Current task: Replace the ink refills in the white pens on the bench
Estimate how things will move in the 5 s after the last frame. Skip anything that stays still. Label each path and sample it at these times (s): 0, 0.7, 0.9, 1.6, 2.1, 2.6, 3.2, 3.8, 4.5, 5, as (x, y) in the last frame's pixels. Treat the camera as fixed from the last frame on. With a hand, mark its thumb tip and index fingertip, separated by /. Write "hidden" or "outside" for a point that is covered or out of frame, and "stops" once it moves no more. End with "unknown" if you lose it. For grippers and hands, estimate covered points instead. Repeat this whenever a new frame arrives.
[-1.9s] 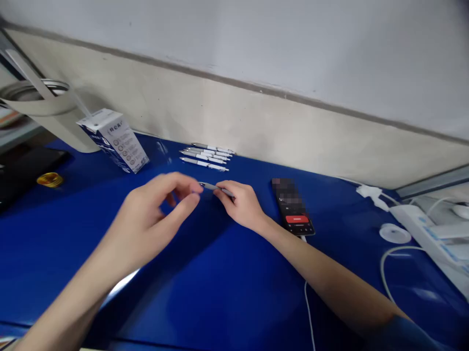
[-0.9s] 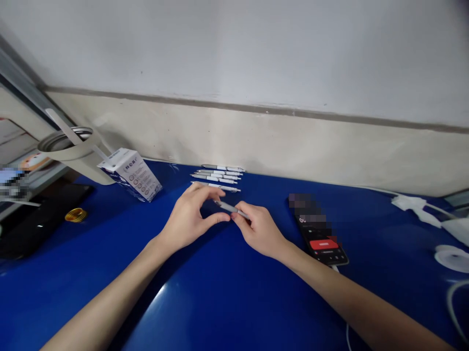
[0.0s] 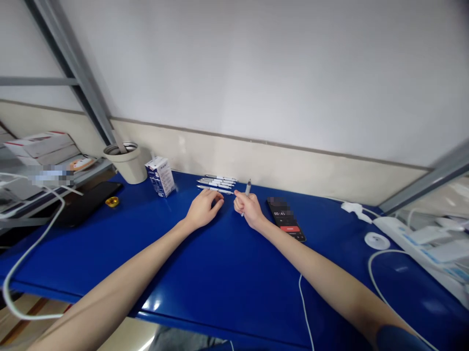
white pen with grey grip: (246, 195) (252, 181) (259, 185) (265, 186) stops
white pen with grey grip: (218, 190) (217, 191) (217, 195) (227, 202) (232, 208) (233, 207) (233, 208) (231, 209) (230, 207) (231, 205)
left hand: (222, 200)/(223, 200) (210, 193)/(212, 188) (212, 192)/(212, 192) (222, 199)/(221, 201) (224, 202)/(226, 202) (225, 200)/(225, 202) (225, 202)/(223, 207) (221, 197)/(211, 213) (222, 200)/(218, 205) (220, 195)/(219, 197)
right hand: (235, 190)/(246, 207) (247, 182)/(255, 185) (259, 186)/(259, 187) (230, 204)/(232, 210) (232, 209)/(235, 213) (234, 208)/(230, 207) (234, 208)/(231, 208) (233, 210)/(228, 209) (233, 207)/(229, 206) (233, 206)/(232, 210)

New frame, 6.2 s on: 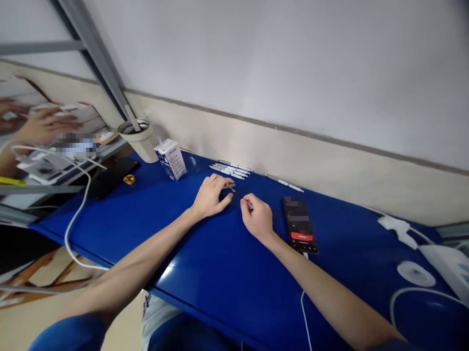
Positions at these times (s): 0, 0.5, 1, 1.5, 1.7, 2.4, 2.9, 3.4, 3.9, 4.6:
white pen with grey grip: (248, 204) (246, 204) (239, 203) (243, 199) (244, 198) (246, 196) (246, 196) (245, 196) (244, 195) (249, 195)
grey pen grip section: (230, 188) (235, 185) (231, 181) (228, 181) (227, 182) (224, 182) (224, 185) (222, 197) (222, 197) (224, 202)
left hand: (231, 194)/(234, 183) (231, 194)/(233, 193) (233, 194)/(233, 197) (237, 188)/(236, 193) (236, 185)/(235, 192) (229, 179)/(236, 181) (230, 180)/(235, 181) (230, 180)/(235, 182) (230, 181)/(235, 182) (237, 203)/(235, 197)

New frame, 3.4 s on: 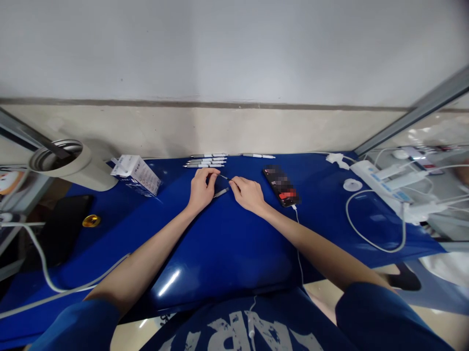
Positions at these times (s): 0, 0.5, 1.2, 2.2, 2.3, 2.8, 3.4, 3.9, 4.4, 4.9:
grey pen grip section: (221, 193) (221, 193) (226, 200) (212, 174) (211, 176) (208, 186) (214, 198) hidden hidden hidden
left hand: (215, 174)/(219, 173) (215, 174)/(219, 173) (230, 191)/(226, 187) (213, 173)/(217, 171) (212, 173)/(217, 171) (214, 176)/(219, 174) (213, 181)/(218, 179) (224, 187)/(226, 186) (228, 187)/(227, 193) (225, 186)/(225, 188)
right hand: (232, 182)/(232, 187) (231, 182)/(232, 187) (234, 181)/(234, 185) (232, 180)/(231, 184) (232, 180)/(231, 184) (229, 181)/(231, 185) (229, 187)/(228, 185) (232, 190)/(227, 187) (232, 191)/(231, 196) (234, 190)/(231, 193)

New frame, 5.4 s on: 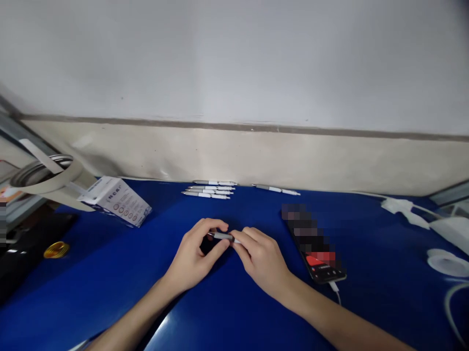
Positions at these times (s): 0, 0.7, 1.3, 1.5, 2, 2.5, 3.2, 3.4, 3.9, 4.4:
white pen with grey grip: (236, 240) (235, 240) (234, 238) (234, 237) (234, 237) (253, 235) (233, 235) stops
left hand: (225, 239)/(226, 230) (221, 231)/(222, 236) (221, 232)/(222, 234) (222, 236)/(225, 235) (221, 233)/(222, 231) (225, 237)/(224, 228) (176, 202)/(216, 200) (178, 204)/(217, 201) (217, 226)/(217, 221) (220, 232)/(220, 230)
right hand: (235, 240)/(229, 238) (234, 240)/(229, 235) (235, 239)/(232, 242) (235, 239)/(232, 242) (234, 239)/(231, 243) (239, 231)/(255, 250) (235, 238)/(235, 242) (231, 242)/(230, 242) stops

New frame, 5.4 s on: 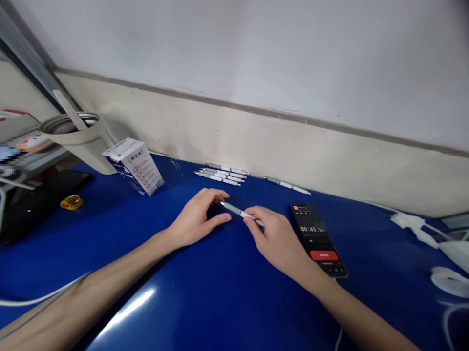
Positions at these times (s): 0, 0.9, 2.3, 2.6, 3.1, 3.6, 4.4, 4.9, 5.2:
white pen with grey grip: (247, 215) (288, 188) stops
white pen with grey grip: (218, 178) (215, 197) (238, 221) (238, 222) (238, 223) (239, 219) (242, 216) stops
left hand: (230, 215)/(230, 198) (209, 192)/(213, 188) (231, 219)/(232, 220) (231, 220)/(227, 225) (233, 220)/(227, 227) (231, 216)/(230, 220) (227, 217)/(230, 210) (228, 216)/(230, 208) (230, 213)/(228, 210)
right hand: (250, 217)/(243, 217) (300, 190)/(295, 191) (243, 224)/(242, 226) (242, 223)/(241, 228) (242, 224)/(242, 230) (244, 222)/(242, 225) (250, 220)/(239, 216) stops

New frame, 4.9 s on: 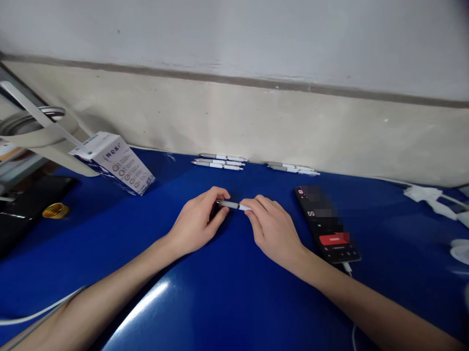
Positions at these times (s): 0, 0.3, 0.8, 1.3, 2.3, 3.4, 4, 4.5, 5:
white pen with grey grip: (243, 207) (244, 207) (244, 209) (246, 208) (254, 209) (250, 211) (252, 208) (251, 210) (250, 215)
grey pen grip section: hidden hidden hidden hidden (220, 196) (228, 201) (228, 201) (228, 199) (229, 207)
left hand: (227, 208)/(229, 200) (229, 205)/(227, 202) (228, 199)/(214, 219) (232, 209)/(230, 203) (214, 198)/(217, 196) (226, 203)/(228, 203) (221, 198)/(227, 200) (225, 202)/(230, 201) (231, 211)/(233, 209)

